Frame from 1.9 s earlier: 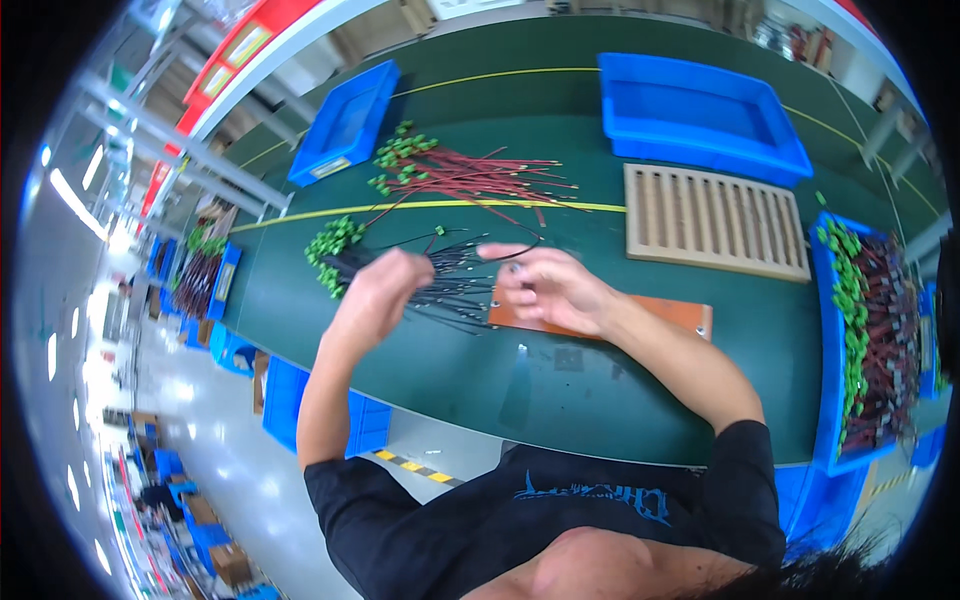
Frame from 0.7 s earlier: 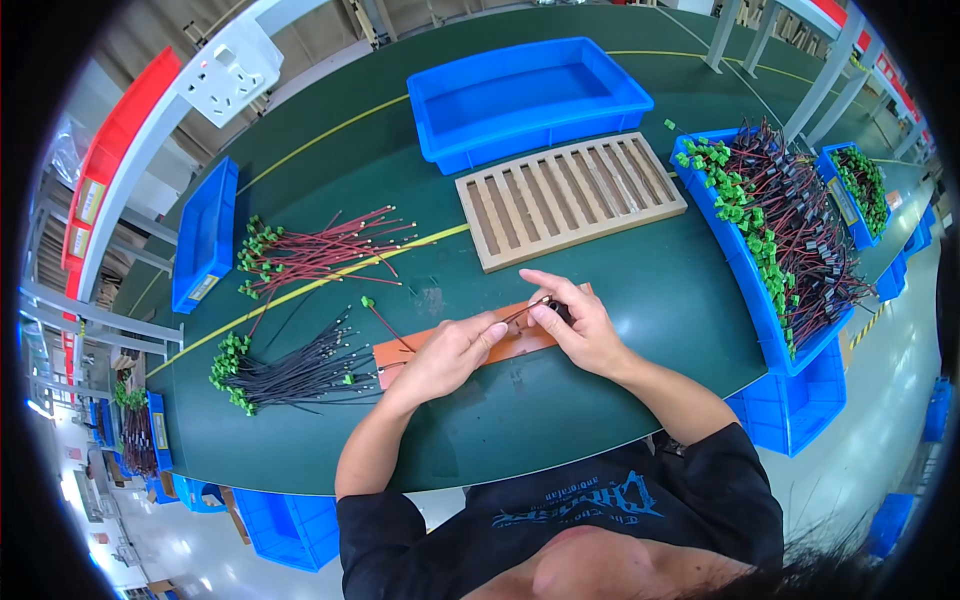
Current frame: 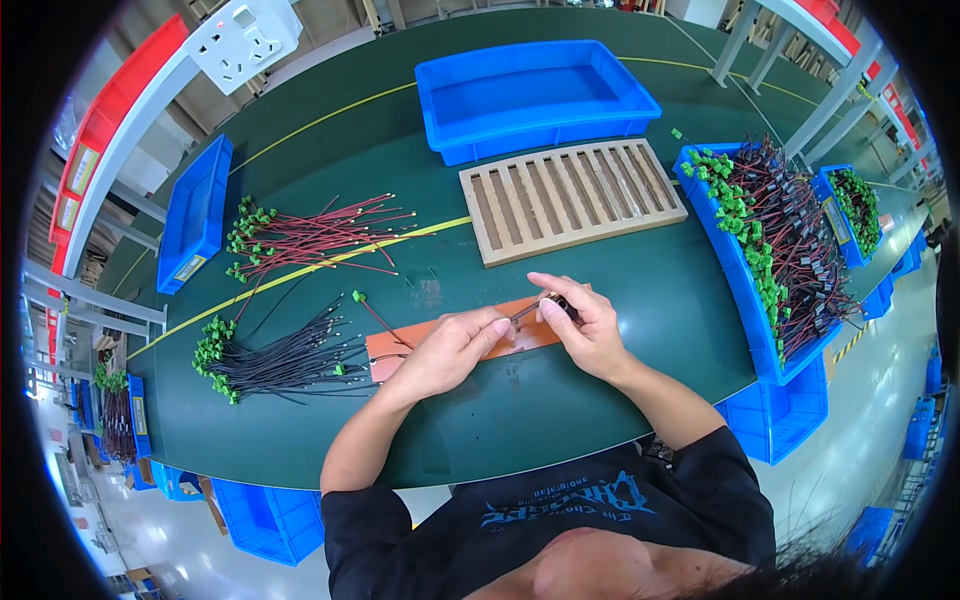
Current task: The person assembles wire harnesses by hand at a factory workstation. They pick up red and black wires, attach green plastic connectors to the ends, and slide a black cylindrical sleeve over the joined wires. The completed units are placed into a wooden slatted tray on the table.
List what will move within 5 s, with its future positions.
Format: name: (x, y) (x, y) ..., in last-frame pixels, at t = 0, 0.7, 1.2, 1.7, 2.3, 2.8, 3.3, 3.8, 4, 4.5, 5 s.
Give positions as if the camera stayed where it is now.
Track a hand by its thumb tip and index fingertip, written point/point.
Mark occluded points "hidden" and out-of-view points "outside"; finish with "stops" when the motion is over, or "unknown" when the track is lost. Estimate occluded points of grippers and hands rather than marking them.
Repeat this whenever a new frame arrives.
black wire with green connector: (480, 328) (470, 334) (473, 333) (516, 289) (536, 318) (493, 323) (497, 321) (495, 322) (501, 320) (497, 318) (504, 327)
red wire with green connector: (456, 337) (459, 337) (462, 338) (528, 285) (527, 325) (499, 324) (504, 324) (501, 324) (509, 327) (516, 324) (511, 330)
black cylindrical sleeve: (566, 306) (567, 286) (559, 293) (617, 244) (484, 343) (456, 339) (449, 341) stops
left hand: (505, 321)/(508, 337) (511, 323)/(504, 329) (509, 326)/(503, 328) (476, 318)/(473, 313) (445, 357)/(444, 357) (386, 353)/(385, 334) (390, 349)/(390, 328) (386, 354)/(386, 338) (388, 353)/(388, 338) (413, 376)/(394, 356) (387, 359)/(390, 349)
right hand: (548, 303)/(533, 276) (580, 262)/(574, 267) (566, 276)/(568, 270) (630, 239)/(601, 224) (495, 331)/(468, 324) (467, 328)/(443, 325) (460, 333)/(440, 326) (462, 333)/(440, 325) (459, 336)/(440, 328) stops

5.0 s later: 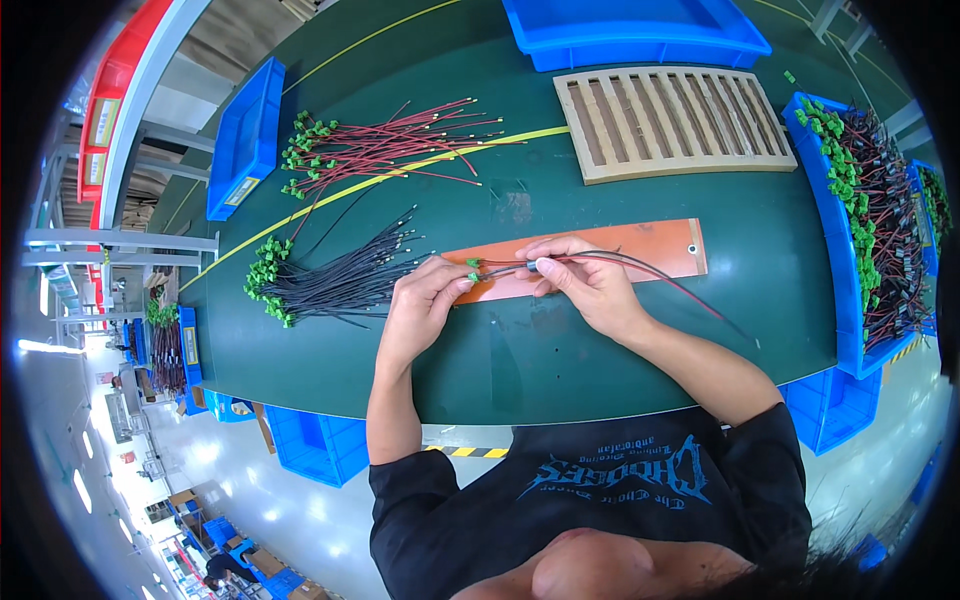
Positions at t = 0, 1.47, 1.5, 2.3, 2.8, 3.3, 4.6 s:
black wire with green connector: (600, 255) (513, 231) (510, 231) (572, 211) (585, 223) (600, 255) (572, 248)
red wire with green connector: (607, 259) (500, 226) (497, 226) (573, 214) (586, 226) (597, 256) (572, 251)
black cylindrical sleeve: (533, 265) hidden hidden (584, 244) (592, 238) (586, 244) (578, 259)
left hand: (462, 280)/(467, 270) (395, 196)/(396, 164) (404, 198)/(409, 169) (543, 237)/(539, 219) (557, 243)/(553, 235) (563, 267)/(567, 259) (568, 272)/(550, 271)
right hand: (546, 263)/(530, 255) (523, 262)/(525, 276) (524, 262)/(526, 276) (592, 248)/(590, 232) (600, 238)/(595, 226) (600, 238)/(595, 224) (605, 256)/(603, 249)

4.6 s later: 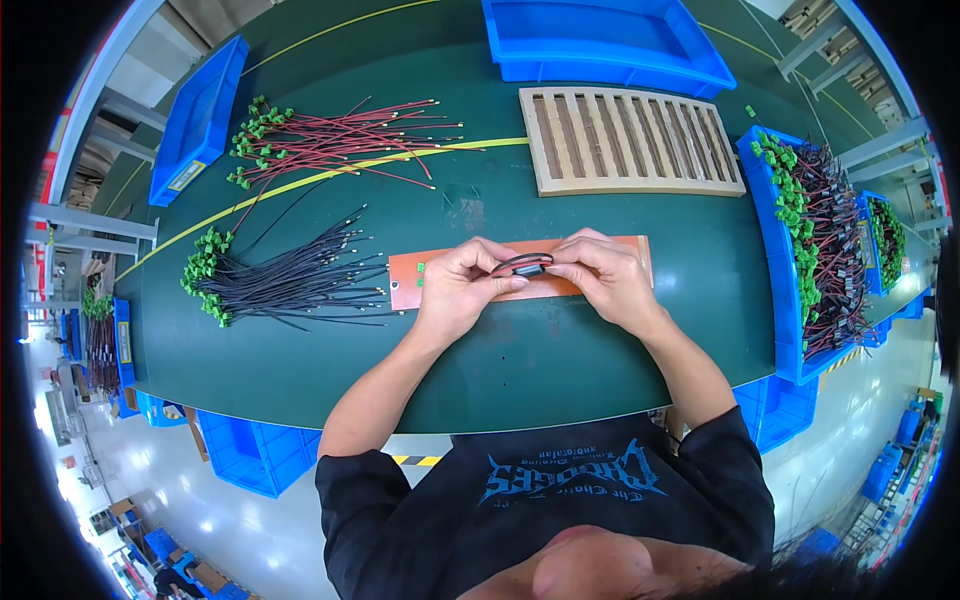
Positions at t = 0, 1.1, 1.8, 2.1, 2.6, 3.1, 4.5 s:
black wire with green connector: (522, 258) (529, 257) (527, 261) (537, 263) (524, 258) (518, 288) (540, 272)
red wire with green connector: (522, 261) (529, 262) (527, 263) (537, 266) (524, 263) (519, 282) (538, 270)
black cylindrical sleeve: (528, 270) (531, 270) (531, 271) (536, 280) (532, 276) (532, 283) (549, 270)
left hand: (516, 282)/(499, 280) (523, 285)/(507, 285) (520, 285)/(509, 282) (528, 291)/(519, 288) (521, 288)/(508, 280) (530, 282)/(535, 261) (551, 271)/(559, 271)
right hand: (555, 268)/(553, 261) (550, 270)/(542, 255) (550, 272)/(550, 264) (548, 273)/(554, 264) (563, 266)/(562, 261) (569, 267)/(568, 259) (573, 260)/(567, 267)

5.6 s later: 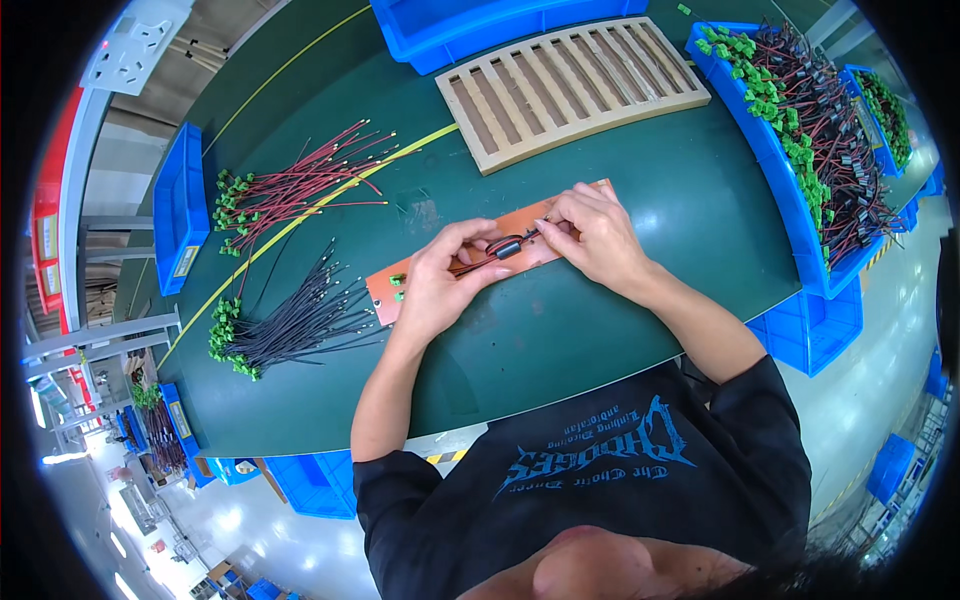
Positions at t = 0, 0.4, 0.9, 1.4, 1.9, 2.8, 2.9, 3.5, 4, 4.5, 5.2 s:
black wire with green connector: (495, 249) (489, 254) (520, 244) (517, 242) (520, 243) (533, 238) (535, 238) (493, 256) (574, 220) (522, 199) (494, 120)
red wire with green connector: (495, 244) (489, 251) (517, 245) (514, 242) (517, 243) (530, 238) (531, 238) (489, 254) (574, 217) (522, 196) (494, 120)
black cylindrical sleeve: (507, 249) (497, 252) (503, 254) (501, 250) (502, 250) (518, 247) (515, 248) (513, 245) (507, 232) (498, 215) (511, 181)
left hand: (501, 266)/(492, 230) (503, 262)/(488, 231) (506, 266)/(493, 248) (502, 264)/(491, 256) (509, 257)/(497, 233) (517, 264)/(503, 246) (513, 263)/(500, 249) (565, 221)/(556, 219) (569, 225)/(556, 232) (506, 219)/(515, 231) (459, 108)/(497, 136)
right hand: (543, 227)/(560, 229) (549, 223)/(566, 226) (570, 214)/(587, 222) (571, 212)/(589, 220) (577, 215)/(594, 224) (588, 211)/(606, 220) (587, 212)/(604, 221) (587, 211)/(604, 220) (586, 208)/(604, 218) (564, 164)/(568, 166) (508, 13)/(487, 51)

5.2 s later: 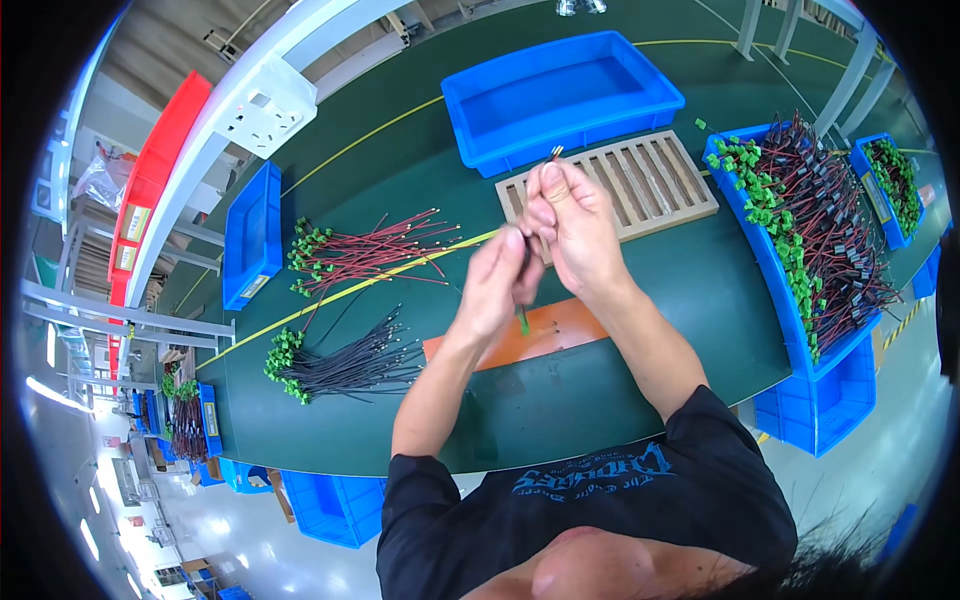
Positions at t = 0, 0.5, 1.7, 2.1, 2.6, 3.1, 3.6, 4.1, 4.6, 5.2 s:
black wire with green connector: (533, 244) (555, 246) (588, 281) (632, 252) (610, 256) (601, 273) (591, 290) (573, 299) (575, 282) (579, 283)
red wire with green connector: (533, 244) (555, 245) (586, 281) (631, 256) (610, 256) (598, 274) (588, 288) (571, 299) (573, 285) (578, 286)
black cylindrical sleeve: (542, 287) (551, 267) (588, 300) (638, 222) (611, 231) (596, 248) (586, 265) (573, 279) (578, 260) (581, 262)
left hand: (510, 230)/(535, 252) (557, 267)/(573, 247) (592, 309)/(613, 311) (595, 370)/(607, 344) (599, 373)/(607, 363) (600, 387)/(609, 377) (595, 400)/(604, 385) (575, 370)/(572, 334) (546, 353)/(575, 353) (561, 339)/(569, 335)
right hand: (546, 166)/(531, 196) (546, 158)/(534, 186) (553, 167)/(553, 168) (615, 121)/(607, 135) (594, 128)/(587, 144) (568, 144)/(558, 165) (553, 158)/(539, 178) (546, 166)/(529, 188) (568, 140)/(545, 162) (573, 137)/(545, 162)

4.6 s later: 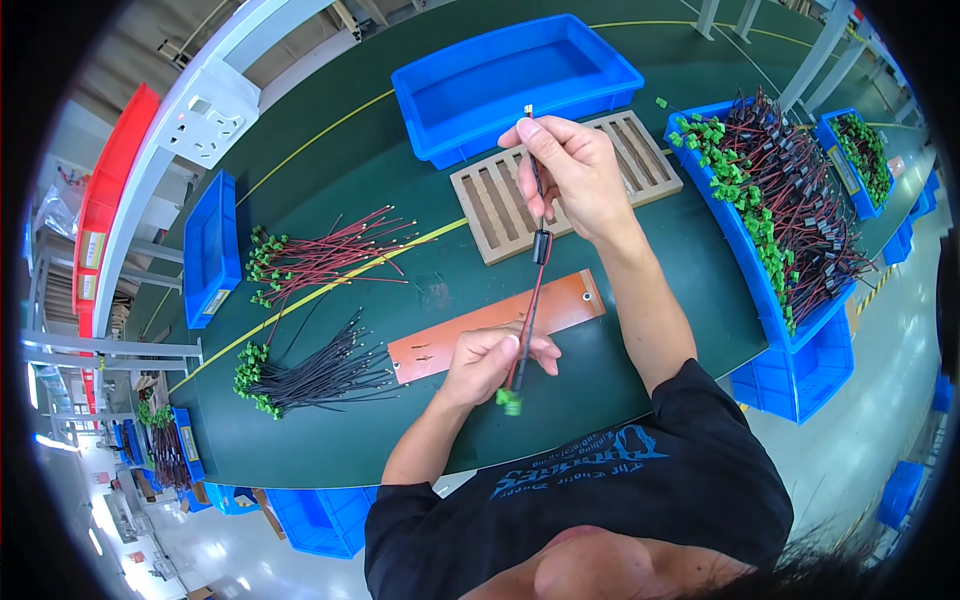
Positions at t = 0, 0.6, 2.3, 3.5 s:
black wire with green connector: (540, 271) (545, 271) (542, 247) (518, 253)
red wire with green connector: (538, 274) (543, 275) (542, 250) (518, 253)
black cylindrical sleeve: (542, 247) (546, 250) (544, 235) (513, 267)
left hand: (515, 346)/(546, 344) (530, 331)/(537, 325) (537, 262)/(538, 273) (511, 274)/(536, 265)
right hand: (526, 123)/(502, 148) (531, 120)/(502, 148) (548, 114)/(529, 138) (515, 165)/(489, 181)

